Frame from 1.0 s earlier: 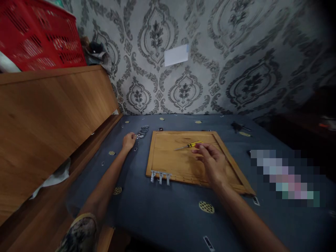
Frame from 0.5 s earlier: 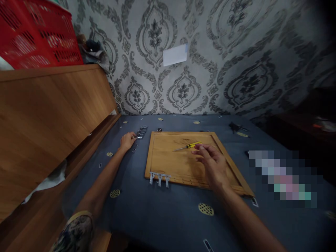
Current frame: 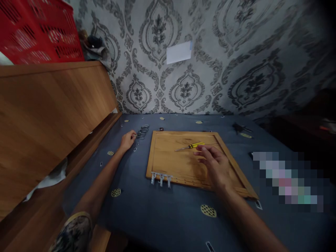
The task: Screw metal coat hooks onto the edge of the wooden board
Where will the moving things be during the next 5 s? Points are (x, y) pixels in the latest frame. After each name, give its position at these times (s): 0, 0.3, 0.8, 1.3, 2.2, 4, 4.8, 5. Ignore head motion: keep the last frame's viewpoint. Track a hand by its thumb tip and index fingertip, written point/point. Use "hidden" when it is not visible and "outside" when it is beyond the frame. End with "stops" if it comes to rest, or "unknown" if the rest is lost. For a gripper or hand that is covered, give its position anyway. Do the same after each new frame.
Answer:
silver metal coat hook: (138, 137) (139, 136) (138, 138) (134, 136) (183, 210) (213, 178) (193, 187) (192, 187)
left hand: (138, 138)/(136, 134) (136, 139)/(138, 137) (135, 140)/(136, 143) (133, 136)/(134, 139) (180, 200)/(169, 197) (135, 132)/(138, 131) (161, 163)/(163, 162) (161, 162)/(164, 162)
right hand: (198, 145)/(199, 148) (198, 145)/(199, 149) (197, 146)/(197, 149) (196, 146)/(196, 150) (191, 210)/(182, 206) (219, 190)/(217, 191) (191, 194)/(193, 205) (187, 192)/(189, 200)

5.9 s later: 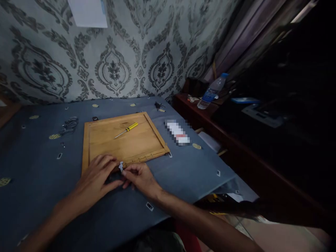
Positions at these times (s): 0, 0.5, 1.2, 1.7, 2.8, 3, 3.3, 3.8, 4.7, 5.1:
right hand: (116, 171)/(121, 177) (115, 172)/(121, 178) (123, 173)/(121, 178) (127, 171)/(119, 168) (126, 173)/(115, 170) (126, 172)/(115, 170) (125, 172)/(116, 170) stops

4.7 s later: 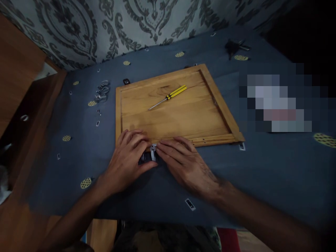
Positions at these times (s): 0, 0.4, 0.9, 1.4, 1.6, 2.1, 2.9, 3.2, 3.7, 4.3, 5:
left hand: (155, 160)/(153, 148) (156, 160)/(153, 147) (156, 160)/(153, 147) (157, 160)/(153, 147) (157, 161)/(153, 147) (157, 160)/(153, 147) (152, 160)/(146, 141) (152, 161)/(146, 146) (155, 160)/(149, 147) stops

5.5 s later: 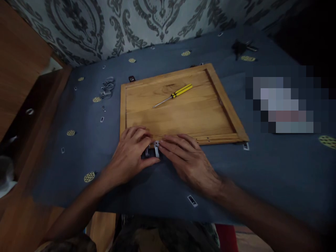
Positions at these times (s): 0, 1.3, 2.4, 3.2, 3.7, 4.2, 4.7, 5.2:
left hand: (158, 156)/(155, 144) (160, 155)/(156, 145) (159, 157)/(155, 145) (125, 131)/(126, 127) (122, 129)/(124, 128) (119, 127)/(122, 125) (88, 120)/(93, 115) (96, 123)/(104, 117)

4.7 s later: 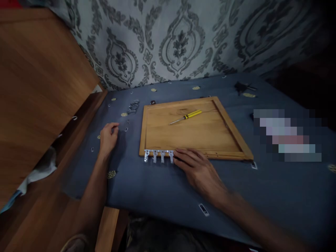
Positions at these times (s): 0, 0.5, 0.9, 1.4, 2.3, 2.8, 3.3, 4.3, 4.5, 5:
small metal screw: hidden hidden hidden (124, 123) (130, 122) (130, 123) (156, 134) hidden hidden hidden
left hand: (117, 127)/(121, 125) (120, 131)/(127, 128) (122, 129)/(128, 121) (121, 125)/(126, 121) (128, 123)/(131, 122) (129, 124)/(129, 125) (154, 134)/(154, 135) (168, 149)/(165, 151) stops
right hand: (184, 163)/(170, 161) (185, 163)/(169, 161) (185, 162)/(169, 161) (185, 162)/(169, 161) (185, 163)/(170, 161) (183, 163)/(170, 161) (180, 162)/(169, 161) (178, 164)/(169, 159) stops

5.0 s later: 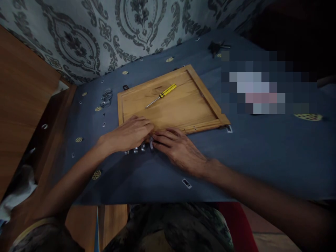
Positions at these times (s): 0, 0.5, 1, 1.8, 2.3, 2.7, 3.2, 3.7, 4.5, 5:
left hand: (147, 134)/(146, 138) (149, 135)/(148, 138) (143, 129)/(146, 132) (148, 135)/(149, 137) stops

